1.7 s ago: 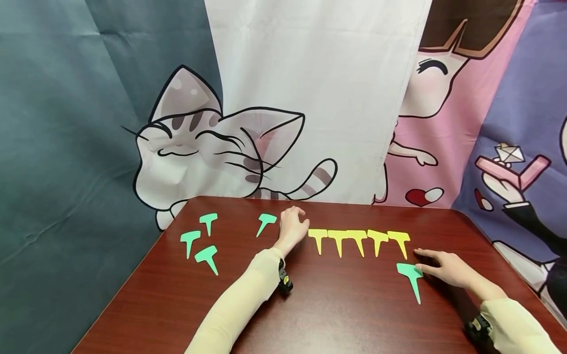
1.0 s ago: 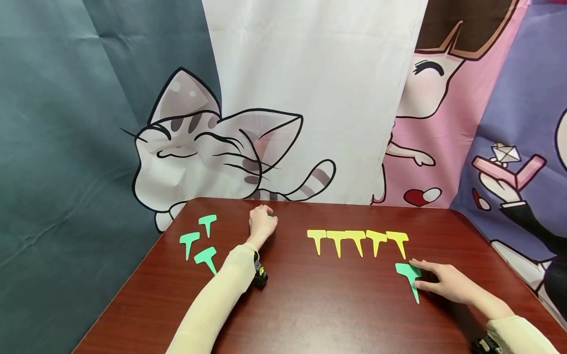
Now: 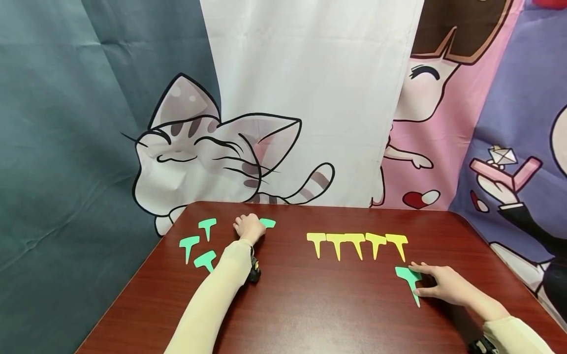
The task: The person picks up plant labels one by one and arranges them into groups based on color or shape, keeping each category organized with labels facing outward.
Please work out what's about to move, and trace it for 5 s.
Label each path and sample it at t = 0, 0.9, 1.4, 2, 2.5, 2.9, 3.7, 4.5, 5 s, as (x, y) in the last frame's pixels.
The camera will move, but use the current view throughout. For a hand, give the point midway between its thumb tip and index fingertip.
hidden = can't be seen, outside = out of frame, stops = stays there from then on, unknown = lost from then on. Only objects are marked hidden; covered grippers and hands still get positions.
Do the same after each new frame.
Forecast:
green T-shaped plant label: (268, 224) (265, 224) (266, 223) (264, 222) (264, 221) (269, 222) (280, 226) (299, 232) (311, 237)
left hand: (258, 229) (258, 229) (258, 230) (258, 230) (256, 230) (259, 231) (272, 237) (290, 242) (302, 247)

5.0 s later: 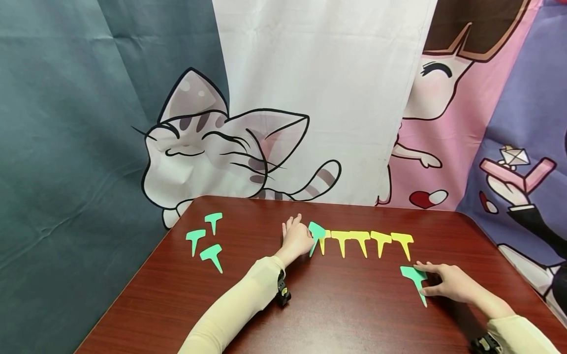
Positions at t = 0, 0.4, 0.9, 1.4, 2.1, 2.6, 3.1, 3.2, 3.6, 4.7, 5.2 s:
green T-shaped plant label: (316, 234) (327, 240) (344, 250) (363, 260) (376, 265) (381, 269) (385, 270) (386, 271) stops
left hand: (307, 244) (318, 249) (336, 256) (352, 267) (367, 273) (375, 277) (381, 280) (383, 281) (386, 280) (390, 284) (374, 268)

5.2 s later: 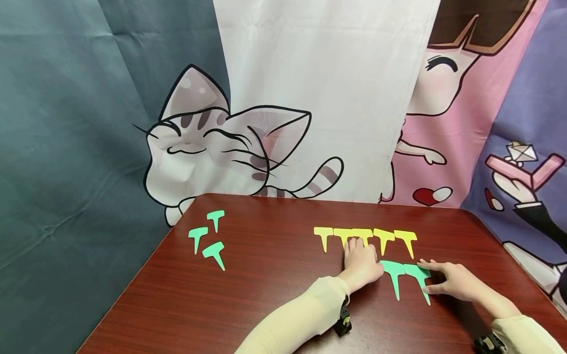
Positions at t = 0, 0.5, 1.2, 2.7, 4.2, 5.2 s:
left hand: (377, 266) (364, 246) (329, 237) (261, 238) (216, 256) (210, 256)

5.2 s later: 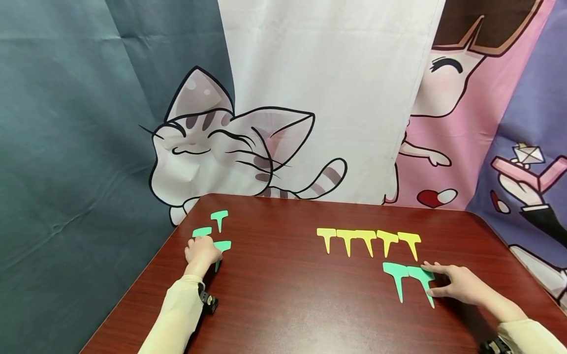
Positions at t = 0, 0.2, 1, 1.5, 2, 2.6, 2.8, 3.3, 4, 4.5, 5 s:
green T-shaped plant label: (221, 249) (222, 248) (223, 248) (225, 246) (227, 246) (228, 245) (229, 243) (241, 242) (262, 242) (279, 242) (299, 243)
left hand: (213, 255) (214, 257) (213, 257) (214, 255) (217, 258) (218, 257) (218, 256) (228, 253) (253, 254) (270, 253) (290, 255)

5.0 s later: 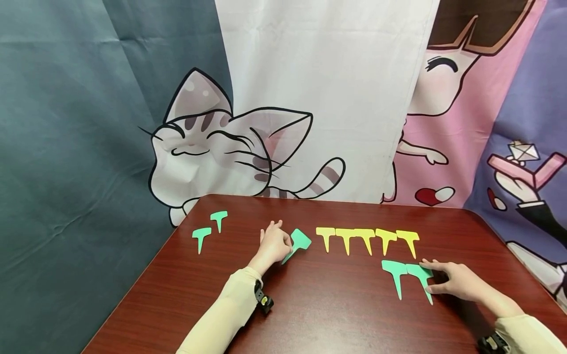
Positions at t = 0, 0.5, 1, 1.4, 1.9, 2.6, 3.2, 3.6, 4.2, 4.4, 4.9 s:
green T-shaped plant label: (299, 242) (319, 248) (338, 254) (350, 260) (357, 262) (368, 267) stops
left hand: (289, 254) (307, 258) (325, 262) (337, 267) (345, 269) (364, 275) (368, 277) (371, 278) (370, 278) (370, 278) (363, 272)

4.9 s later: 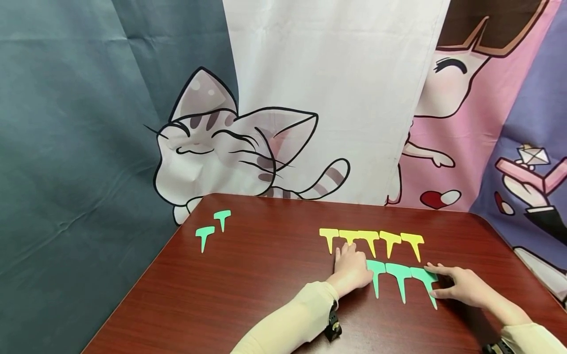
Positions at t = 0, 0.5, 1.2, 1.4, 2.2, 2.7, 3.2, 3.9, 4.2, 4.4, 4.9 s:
left hand: (366, 274) (352, 250) (310, 232) (298, 231) (263, 228) (240, 229) (221, 232) (202, 238) stops

